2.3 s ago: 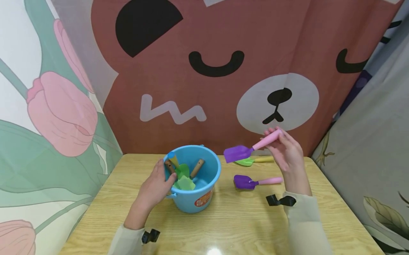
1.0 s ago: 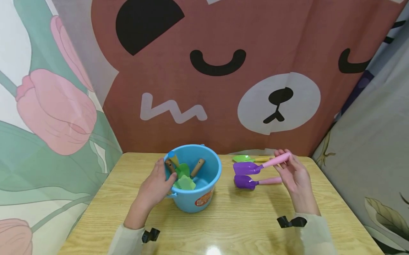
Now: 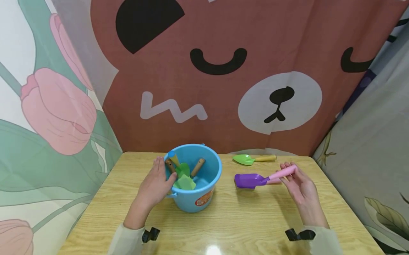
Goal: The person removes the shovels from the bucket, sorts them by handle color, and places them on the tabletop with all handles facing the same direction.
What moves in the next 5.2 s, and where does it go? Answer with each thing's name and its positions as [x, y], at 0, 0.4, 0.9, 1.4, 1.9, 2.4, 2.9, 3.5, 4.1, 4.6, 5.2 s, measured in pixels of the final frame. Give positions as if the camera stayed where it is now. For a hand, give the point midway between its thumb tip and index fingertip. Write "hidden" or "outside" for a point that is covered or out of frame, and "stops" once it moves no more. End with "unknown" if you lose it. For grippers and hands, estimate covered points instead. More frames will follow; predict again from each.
purple shovel with pink handle: [267, 178] [268, 182] [268, 185] [267, 189] [266, 193] [265, 194] [264, 196] [263, 197] stops
right hand: [295, 166] [295, 170] [294, 172] [292, 175] [291, 178] [290, 180] [289, 180] [287, 183] [286, 187] stops

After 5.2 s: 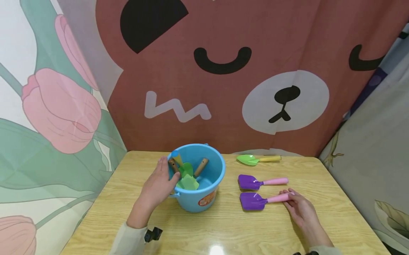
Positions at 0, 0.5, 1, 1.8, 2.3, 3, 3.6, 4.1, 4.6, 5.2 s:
right hand: [291, 191] [299, 188] [306, 186] [305, 178] [300, 172] [295, 166] [287, 160] [283, 156] [276, 150] [265, 147]

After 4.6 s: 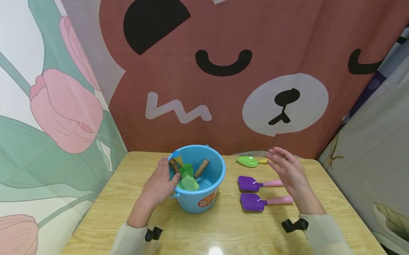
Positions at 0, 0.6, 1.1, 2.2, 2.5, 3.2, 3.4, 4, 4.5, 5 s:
right hand: [275, 151] [265, 148] [257, 145] [231, 142] [227, 142] [214, 144] [210, 144] [198, 147] [189, 154] [184, 154]

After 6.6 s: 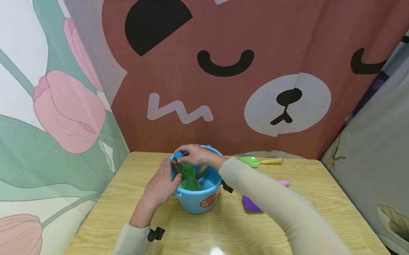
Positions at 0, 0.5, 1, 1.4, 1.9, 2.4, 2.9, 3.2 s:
green shovel with yellow handle: [184, 166] [189, 165] [192, 157] [193, 150] [197, 143] [202, 140] [206, 136] [210, 133]
right hand: [177, 158] [185, 152] [191, 142] [194, 131] [198, 123] [202, 119] [208, 113] [214, 109]

